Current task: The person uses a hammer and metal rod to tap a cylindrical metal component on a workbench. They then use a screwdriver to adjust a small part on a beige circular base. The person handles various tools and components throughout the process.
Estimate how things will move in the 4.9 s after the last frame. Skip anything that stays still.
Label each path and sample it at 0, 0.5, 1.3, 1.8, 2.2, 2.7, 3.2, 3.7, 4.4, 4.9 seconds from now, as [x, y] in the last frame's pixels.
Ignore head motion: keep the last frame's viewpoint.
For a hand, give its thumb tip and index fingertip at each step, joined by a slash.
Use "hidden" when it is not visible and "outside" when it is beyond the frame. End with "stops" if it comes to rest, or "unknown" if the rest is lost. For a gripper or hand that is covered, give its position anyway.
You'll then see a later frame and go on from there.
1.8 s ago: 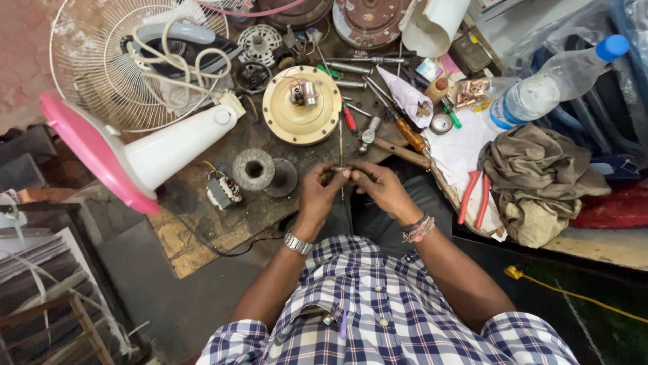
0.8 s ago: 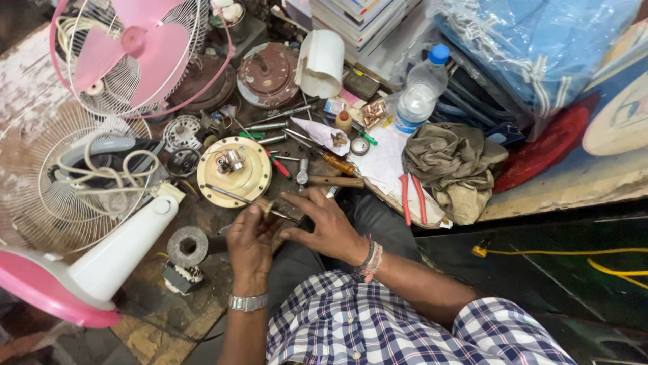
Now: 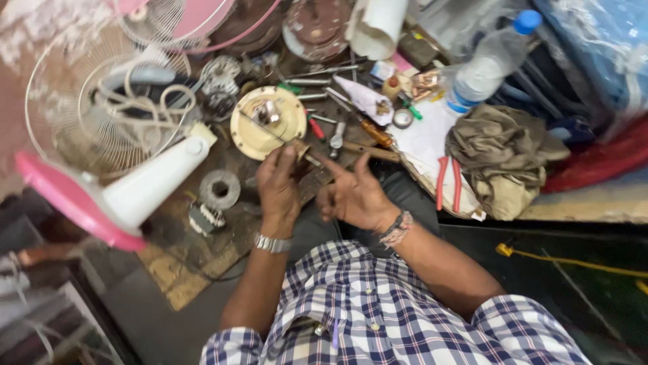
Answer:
cylindrical metal rotor with shaft: [299, 151] [299, 148] [331, 204] [192, 248] [159, 221] [166, 211] [169, 212] [168, 210] [160, 190] [165, 189]
wooden-handled hammer: [360, 148] [360, 148] [360, 148] [360, 148] [333, 143] [279, 119] [57, 211] [52, 164] [114, 183] [107, 189]
left hand: [286, 150]/[295, 145] [290, 147]/[297, 144] [331, 214]/[327, 179] [229, 252]/[196, 225] [187, 218]/[156, 200] [198, 204]/[175, 195] [198, 203]/[179, 198] [198, 201]/[181, 197] [194, 186]/[179, 177] [195, 185]/[179, 170]
right hand: [368, 155]/[311, 157] [370, 148]/[312, 153] [345, 199]/[337, 201] [357, 161]/[352, 142] [353, 149]/[347, 139] [301, 141]/[292, 109] [150, 256]/[62, 197] [137, 241]/[63, 188] [191, 206]/[129, 156] [178, 202]/[117, 159]

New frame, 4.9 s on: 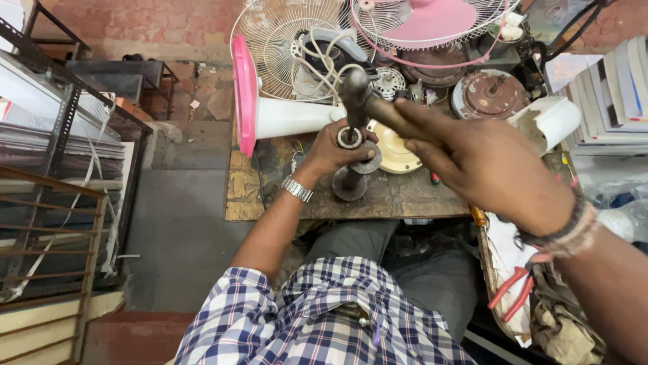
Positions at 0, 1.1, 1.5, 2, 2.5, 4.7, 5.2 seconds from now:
wooden-handled hammer: [385, 112] [476, 25] [418, 36] [494, 23] [468, 26] [380, 117] [383, 122]
right hand: [419, 152]/[406, 100] [435, 130]/[424, 68] [443, 125]/[426, 80] [447, 95]/[454, 24] [410, 146]/[397, 95] [418, 152]/[398, 115] [428, 154]/[414, 107]

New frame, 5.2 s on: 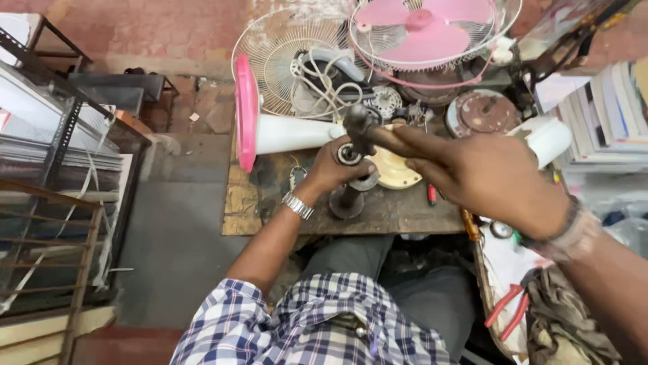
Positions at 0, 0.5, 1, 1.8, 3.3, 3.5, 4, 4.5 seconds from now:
cylindrical metal rotor with shaft: [349, 155] [355, 151] [352, 149] [352, 151] [352, 152] [351, 150] [343, 163] [339, 173]
wooden-handled hammer: [385, 138] [410, 115] [430, 96] [400, 133] [396, 132] [389, 164] [401, 237] [394, 231]
left hand: [375, 166]/[372, 149] [375, 167]/[368, 152] [375, 166]/[365, 153] [377, 168]/[364, 152] [376, 168]/[366, 149] [373, 166]/[366, 144] [356, 163]/[348, 162] [349, 173]/[347, 171]
right hand: [428, 171]/[415, 125] [424, 165]/[415, 117] [443, 154]/[456, 107] [403, 168]/[420, 163] [394, 166]/[410, 156] [388, 185]/[405, 179] [392, 251]/[391, 259] [399, 237]/[395, 253]

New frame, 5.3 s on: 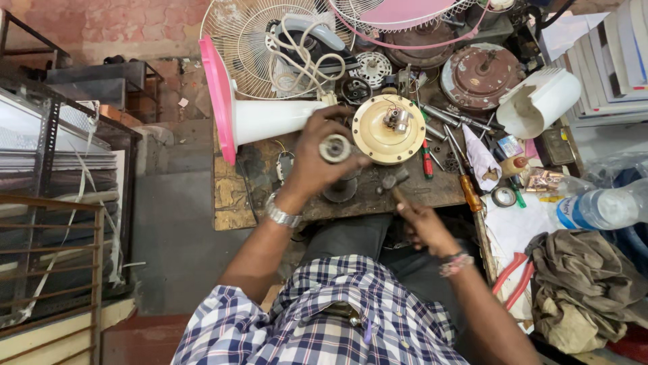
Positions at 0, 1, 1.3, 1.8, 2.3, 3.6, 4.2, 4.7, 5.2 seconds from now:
cylindrical metal rotor with shaft: [334, 149] [343, 157] [349, 154] [346, 154] [346, 158] [347, 153] [348, 156] [340, 156] [341, 156]
wooden-handled hammer: [399, 195] [375, 166] [400, 153] [377, 170] [379, 167] [398, 145] [490, 137] [394, 162] [414, 149]
left hand: [364, 161]/[346, 142] [366, 174]/[352, 136] [365, 175]/[354, 140] [364, 177]/[354, 138] [365, 175]/[353, 137] [364, 178]/[346, 145] [364, 176]/[349, 140] [370, 167]/[335, 143] [363, 171]/[341, 140]
right hand: [401, 205]/[399, 217] [387, 186]/[399, 171] [391, 169]/[400, 146] [386, 185]/[396, 162] [387, 185]/[405, 166] [417, 184]/[430, 172] [425, 176]/[438, 154] [395, 183]/[404, 173] [421, 183]/[434, 169]

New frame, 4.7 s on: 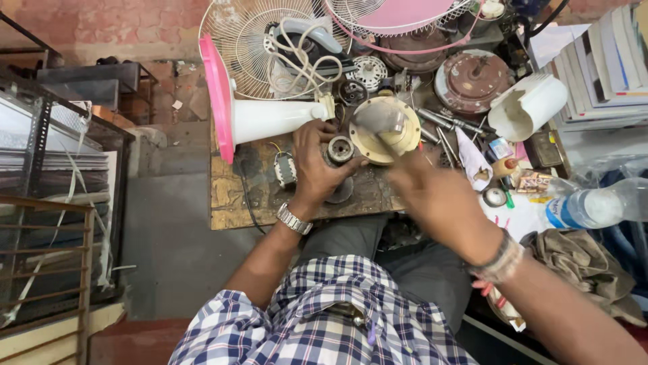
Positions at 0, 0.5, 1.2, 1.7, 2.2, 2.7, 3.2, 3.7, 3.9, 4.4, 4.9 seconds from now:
cylindrical metal rotor with shaft: [339, 150] [340, 149] [340, 152] [341, 156] [322, 143] [331, 157] [343, 162] [346, 166] [343, 167] [338, 169] [338, 167]
wooden-handled hammer: [393, 147] [413, 135] [374, 154] [375, 159] [416, 190] [410, 190] stops
left hand: [368, 161]/[334, 138] [361, 165]/[341, 134] [366, 164]/[338, 133] [365, 165]/[338, 138] [344, 161]/[324, 125] [347, 173]/[333, 141] [364, 179]/[353, 146] [371, 179]/[355, 148] [371, 180]/[348, 146] [364, 174]/[346, 153] [365, 172]/[346, 150]
right hand: [393, 170]/[402, 162] [418, 170]/[430, 158] [378, 169]/[395, 160] [384, 179]/[407, 176] [419, 205]/[432, 195] [433, 192]/[443, 180] [469, 191]/[474, 186] [455, 205]/[457, 199] [437, 199]/[440, 193] [409, 166]/[425, 147] [396, 178]/[407, 150]

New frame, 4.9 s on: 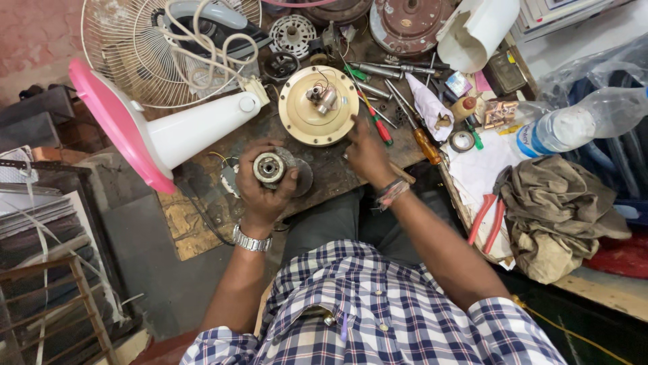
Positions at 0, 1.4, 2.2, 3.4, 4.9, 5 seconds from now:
cylindrical metal rotor with shaft: [268, 168] [270, 166] hidden [235, 189] stops
wooden-handled hammer: [373, 154] [373, 154] [373, 154] [367, 147] [349, 84] [333, 76]
thin metal punch rod: [384, 119] [384, 119] [308, 128] [220, 111] [229, 123] [231, 119]
left hand: [298, 168]/[270, 149] [300, 167]/[271, 147] [298, 140]/[284, 100] [239, 146]/[229, 119] [241, 145]/[235, 132] [242, 145]/[235, 132]
right hand: [353, 147]/[357, 113] [392, 130]/[401, 126] [298, 90]/[328, 74] [374, 163]/[381, 141] [384, 134]/[389, 65] [382, 139]/[391, 58]

